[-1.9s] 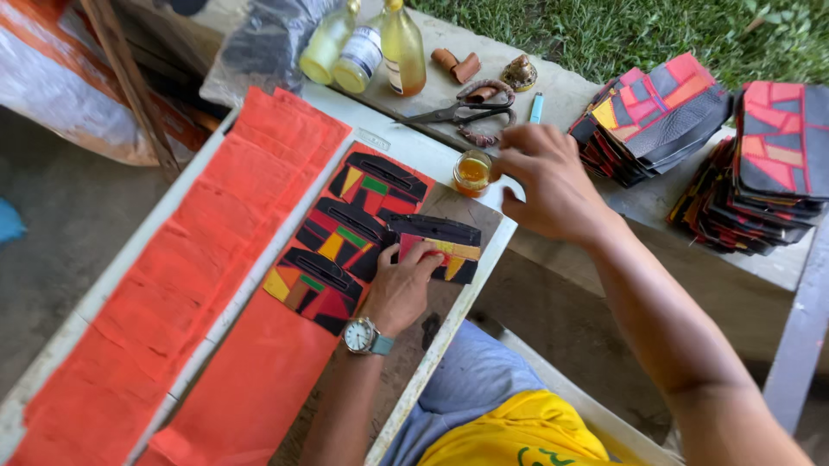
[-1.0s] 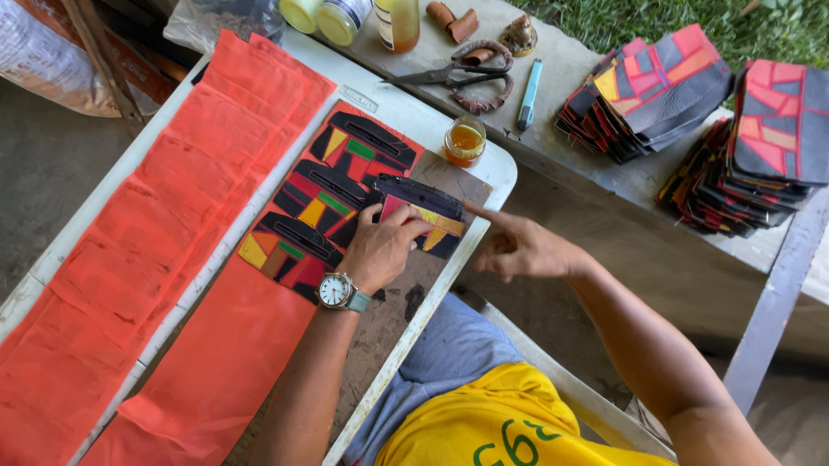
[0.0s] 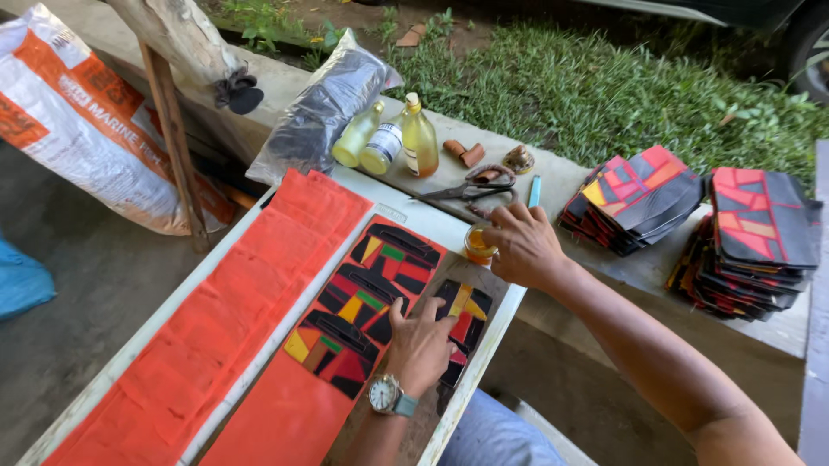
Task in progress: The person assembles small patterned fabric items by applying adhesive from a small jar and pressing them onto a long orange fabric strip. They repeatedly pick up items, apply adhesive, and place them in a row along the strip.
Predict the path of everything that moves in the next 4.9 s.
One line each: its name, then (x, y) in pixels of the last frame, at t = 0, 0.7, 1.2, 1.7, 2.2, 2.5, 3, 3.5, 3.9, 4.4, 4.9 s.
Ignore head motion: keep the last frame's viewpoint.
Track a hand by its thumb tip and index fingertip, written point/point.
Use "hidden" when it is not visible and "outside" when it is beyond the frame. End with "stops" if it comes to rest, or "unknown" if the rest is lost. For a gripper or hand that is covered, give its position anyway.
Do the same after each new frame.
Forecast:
patchwork zip pouch with yellow and red patches: (456, 329) (465, 323) (465, 323) (468, 324) (469, 318) (472, 319) (471, 321) (471, 319) (477, 317) (469, 322) (470, 318)
left hand: (455, 343)/(453, 317) (456, 352)/(461, 312) (457, 351)/(463, 313) (459, 354)/(462, 313) (456, 348)/(460, 305) (455, 349)/(461, 304) (463, 333)/(456, 296) (460, 327)/(446, 290) (466, 324)/(437, 275) (460, 328)/(444, 300) (460, 325)/(446, 300)
right hand: (498, 255)/(489, 238) (527, 373)/(505, 295) (512, 374)/(488, 332) (523, 262)/(495, 248) (558, 339)/(533, 265) (535, 376)/(501, 308) (516, 426)/(474, 353) (511, 333)/(502, 319) (513, 256)/(503, 242) (528, 369)/(505, 300) (496, 417)/(464, 369)

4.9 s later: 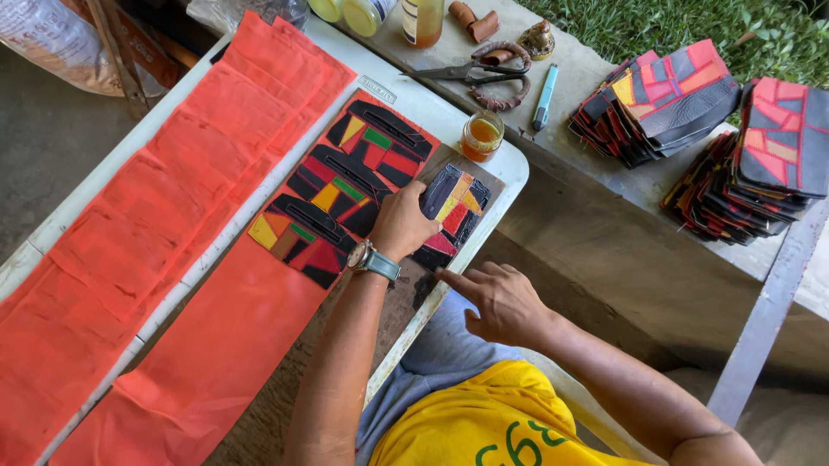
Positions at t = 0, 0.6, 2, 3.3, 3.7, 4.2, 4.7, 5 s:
patchwork zip pouch with yellow and red patches: (451, 215) (427, 203) (431, 208) (198, 341) (221, 343) (227, 339) (233, 337) (221, 339)
left hand: (440, 222)/(426, 196) (432, 215)/(418, 206) (429, 214)/(410, 200) (177, 334)/(132, 320) (204, 328)/(164, 315) (215, 325)/(172, 317) (230, 326)/(154, 321) (152, 344)/(127, 333)
right hand: (470, 309)/(443, 264) (493, 160)/(490, 135) (477, 286)/(451, 244) (309, 275)/(328, 199) (331, 265)/(347, 204) (329, 270)/(338, 212) (270, 281)/(252, 242) (201, 320)/(186, 307)

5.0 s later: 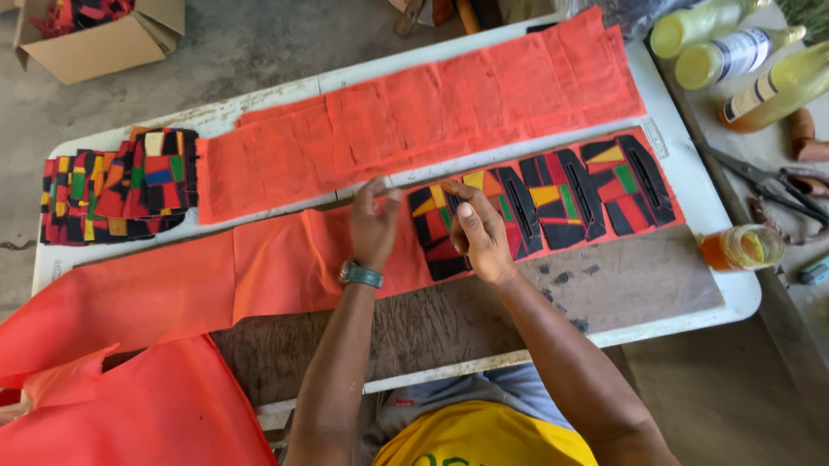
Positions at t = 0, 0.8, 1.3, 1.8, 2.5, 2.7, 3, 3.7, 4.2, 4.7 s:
left hand: (399, 192)/(380, 173) (313, 204)/(341, 194) (316, 197)/(344, 190) (320, 197)/(345, 188) (323, 195)/(352, 191) (321, 196)/(351, 192) (323, 193)/(353, 189) (324, 202)/(354, 197) (332, 199)/(358, 196) (351, 191)/(363, 192)
right hand: (460, 201)/(445, 184) (390, 188)/(376, 189) (394, 124)/(376, 129) (460, 128)/(437, 128) (484, 200)/(458, 193) (476, 211)/(451, 205) (449, 231)/(425, 223) (397, 175)/(380, 179) (436, 131)/(423, 131) (483, 185)/(463, 180)

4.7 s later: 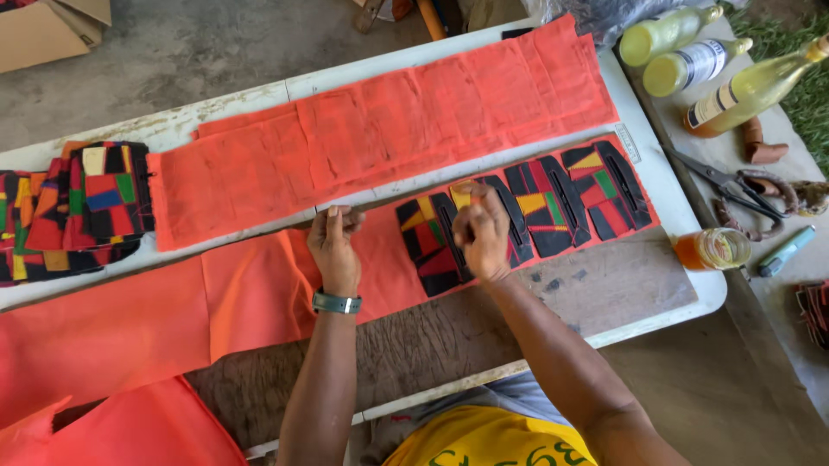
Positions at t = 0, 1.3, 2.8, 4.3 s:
long orange fabric strip: (285, 287) (292, 300) (371, 248) (371, 248)
small bunch of patchwork pouches: (106, 194) (106, 194) (361, 104) (550, 163)
left hand: (334, 216)/(346, 216) (101, 379)/(77, 382) (338, 155)/(307, 133) (623, 219)/(642, 168)
right hand: (474, 207)/(452, 201) (450, 268)/(457, 241) (497, 326)/(521, 289) (769, 268)/(756, 224)

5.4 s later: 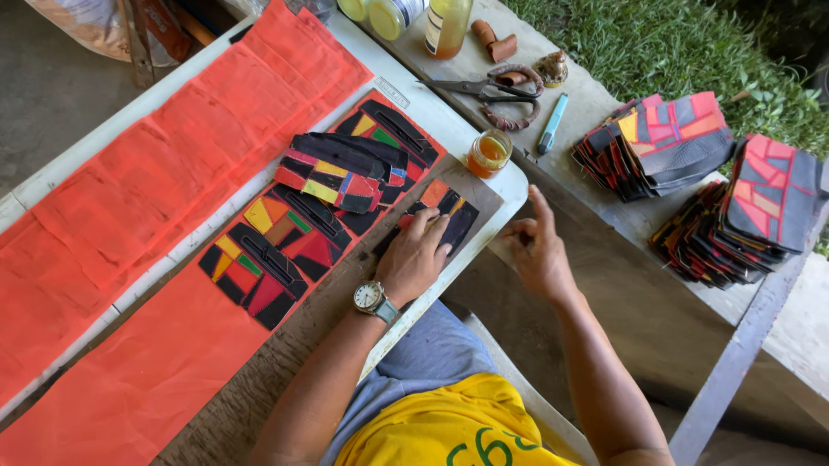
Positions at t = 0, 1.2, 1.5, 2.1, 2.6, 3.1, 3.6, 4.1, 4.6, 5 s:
left hand: (448, 251)/(444, 221) (478, 283)/(476, 228) (477, 267)/(470, 245) (456, 234)/(452, 230) (471, 254)/(462, 218) (475, 281)/(479, 236) (480, 283)/(476, 245) (442, 246)/(429, 209) (439, 249)/(415, 207) (444, 249)/(437, 209)
right hand: (512, 242)/(537, 188) (508, 238)/(533, 191) (508, 244)/(487, 216) (464, 248)/(482, 180) (482, 233)/(505, 184) (505, 244)/(488, 214) (499, 245)/(476, 228) (503, 261)/(491, 217) (522, 199)/(502, 167) (520, 171)/(489, 149)

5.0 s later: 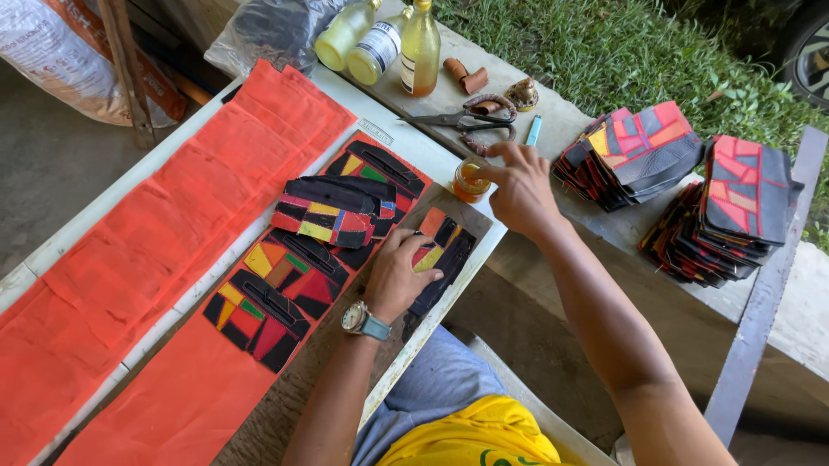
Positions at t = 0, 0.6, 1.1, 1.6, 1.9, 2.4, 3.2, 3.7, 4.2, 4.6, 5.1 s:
patchwork zip pouch with orange and yellow patches: (435, 259) (437, 241) (438, 237) (440, 239) (443, 237) (438, 246) (439, 247) (437, 253) (433, 239) (426, 221) (422, 223)
left hand: (439, 274)/(428, 236) (427, 263)/(433, 216) (432, 261)/(437, 217) (434, 264)/(435, 220) (436, 266)/(440, 225) (431, 267)/(432, 224) (433, 269)/(436, 225) (435, 268)/(434, 225) (439, 275)/(443, 251) (440, 264)/(442, 234) (437, 266)/(439, 238)
right hand: (504, 191)/(472, 173) (504, 298)/(485, 230) (484, 306)/(466, 244) (468, 323)/(442, 284) (499, 207)/(496, 181) (473, 185)/(465, 161) (483, 332)/(456, 265) (473, 283)/(468, 252) (478, 205)/(478, 174) (508, 247)/(499, 197) (489, 279)/(474, 225)

